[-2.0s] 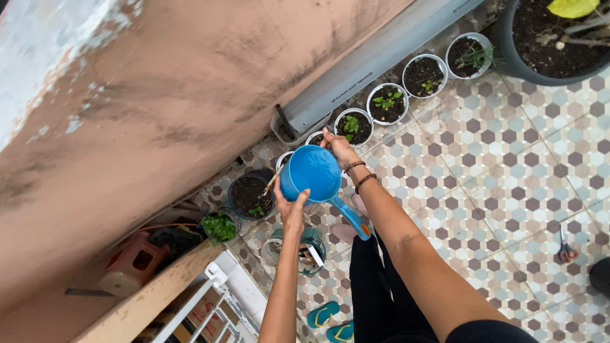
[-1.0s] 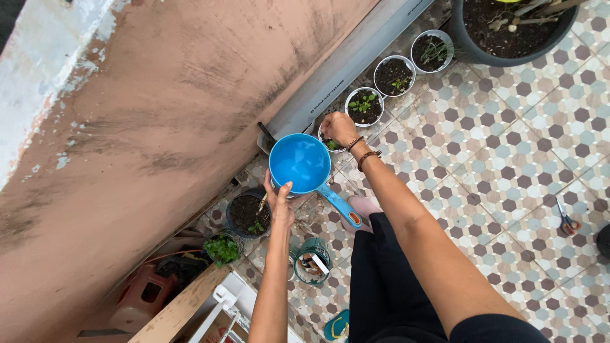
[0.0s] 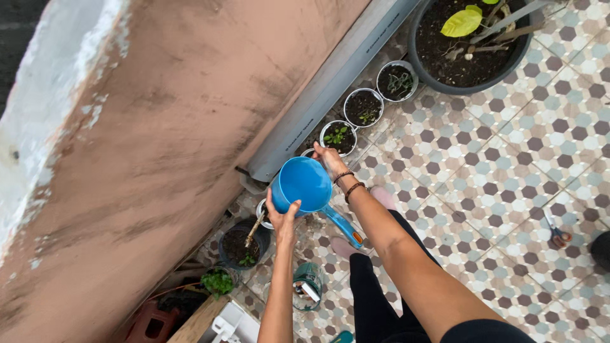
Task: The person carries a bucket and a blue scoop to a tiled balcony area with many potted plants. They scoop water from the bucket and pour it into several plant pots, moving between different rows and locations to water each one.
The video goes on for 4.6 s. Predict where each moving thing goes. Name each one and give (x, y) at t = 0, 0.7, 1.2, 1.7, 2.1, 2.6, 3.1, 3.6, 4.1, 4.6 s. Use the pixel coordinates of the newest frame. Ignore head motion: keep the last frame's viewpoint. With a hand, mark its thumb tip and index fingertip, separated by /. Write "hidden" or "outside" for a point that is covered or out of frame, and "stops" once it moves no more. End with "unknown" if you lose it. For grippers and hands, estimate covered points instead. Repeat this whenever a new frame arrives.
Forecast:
blue plastic water scoop: (305, 188) (309, 171) (318, 155) (347, 99) (350, 86) (354, 88) (347, 93) (362, 71) (406, 29) (415, 16)
left hand: (298, 201)/(269, 188) (300, 188)/(276, 174) (314, 170)/(280, 159) (338, 116)/(305, 103) (345, 100)/(303, 84) (350, 99)/(307, 85) (339, 101)/(301, 89) (360, 80)/(315, 60) (401, 42)/(354, 24) (408, 27)/(362, 19)
right hand: (315, 141)/(315, 155) (310, 147)/(310, 136) (323, 128)/(331, 134) (359, 71)/(353, 81) (366, 68)/(368, 67) (370, 65)/(363, 72) (364, 79)/(366, 77) (388, 37)/(390, 53) (414, 32)/(406, 37) (424, 33)/(424, 29)

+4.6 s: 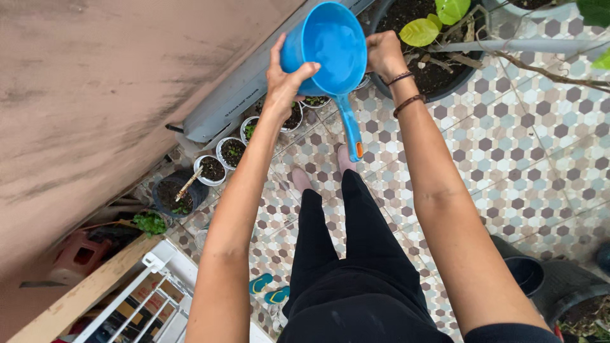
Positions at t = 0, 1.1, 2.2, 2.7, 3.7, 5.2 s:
blue plastic water scoop: (329, 53) (415, 62) outside outside outside outside
left hand: (314, 69)/(281, 35) (410, 78)/(371, 16) (439, 5)/outside outside outside outside
right hand: (358, 53)/(358, 49) (436, 44)/(426, 44) outside/(450, 21) outside outside outside

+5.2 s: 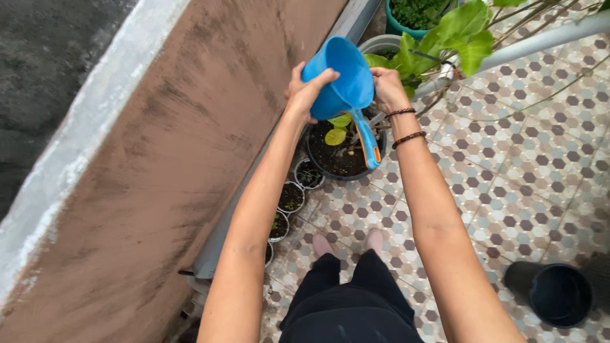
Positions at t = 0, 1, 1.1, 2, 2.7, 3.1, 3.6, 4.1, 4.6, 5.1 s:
blue plastic water scoop: (339, 81) (426, 161) (421, 155) (444, 138) (447, 108) (440, 106) (450, 126) (432, 138) (449, 160) (439, 132)
left hand: (335, 75)/(302, 60) (381, 154)/(390, 158) (380, 149)/(386, 152) (404, 138)/(404, 135) (411, 102)/(407, 96) (416, 115)/(412, 107) (414, 124)/(412, 115) (395, 131)/(393, 133) (377, 135)/(377, 141) (392, 118)/(390, 115)
right hand: (372, 71)/(362, 71) (423, 197)/(431, 191) (419, 191)/(428, 184) (441, 173)/(445, 168) (453, 139)/(451, 137) (441, 144)/(444, 138) (460, 161)/(452, 157) (432, 177)/(432, 171) (451, 192)/(445, 190) (437, 173)/(439, 168)

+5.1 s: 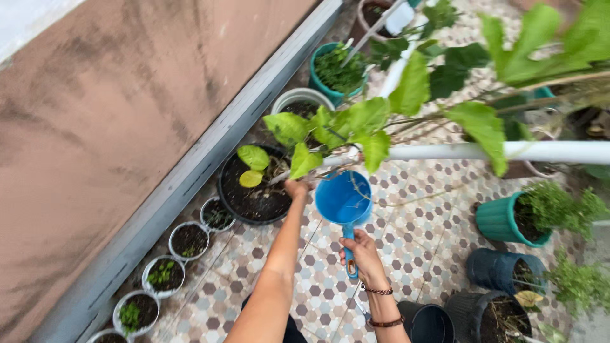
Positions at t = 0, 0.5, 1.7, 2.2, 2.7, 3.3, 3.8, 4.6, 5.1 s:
blue plastic water scoop: (344, 199) (355, 238) outside outside (429, 336) outside (525, 342) (489, 190) (412, 117)
left hand: (305, 174)/(304, 171) (289, 170)/(291, 181) (309, 203)/(301, 177) (341, 271)/(348, 244) (336, 297)/(339, 276) (350, 310)/(348, 295) (352, 299)/(344, 288) (377, 182)/(374, 183) (334, 133)/(337, 136)
right hand: (341, 239)/(343, 233) (353, 271)/(349, 269) outside outside (415, 340)/outside outside (503, 341)/(501, 341) (485, 220)/(484, 217) (428, 140)/(424, 137)

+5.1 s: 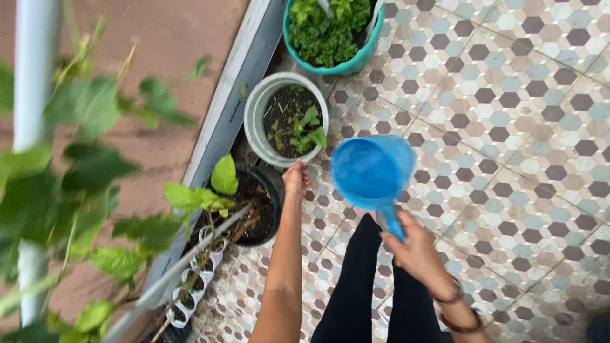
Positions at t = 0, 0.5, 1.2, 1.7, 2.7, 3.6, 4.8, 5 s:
blue plastic water scoop: (373, 172) (286, 120) (383, 114) (366, 119) (337, 106) (343, 95) stops
left hand: (298, 156)/(304, 161) (243, 122)/(254, 130) (278, 140)/(276, 138) (277, 139)/(276, 139) (278, 132)/(276, 133) (279, 127)/(274, 113) (291, 127)/(288, 130) (290, 125)/(289, 126)
right hand: (382, 232)/(388, 216) (305, 167)/(305, 158) (379, 163)/(382, 157) (368, 163)/(371, 159) (345, 149)/(348, 144) (350, 139)/(353, 134) stops

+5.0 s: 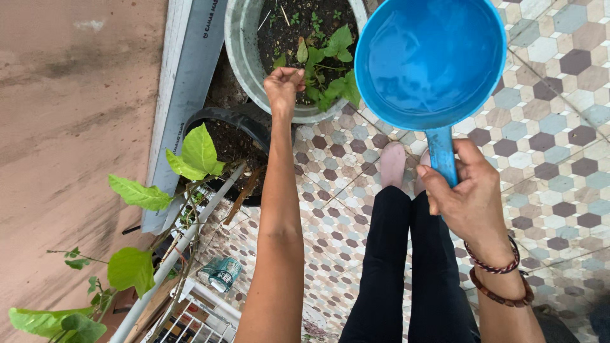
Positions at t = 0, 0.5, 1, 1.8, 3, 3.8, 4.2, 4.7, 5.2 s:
blue plastic water scoop: (430, 63) (414, 77) (301, 79) (437, 120) outside outside hidden hidden hidden
left hand: (300, 71)/(298, 72) (272, 65)/(275, 64) (258, 62)/(273, 56) (260, 90)/(264, 104) outside outside outside outside unknown
right hand: (421, 167)/(430, 158) (412, 176)/(421, 166) (338, 173)/(343, 152) (429, 212)/(438, 198) outside outside unknown

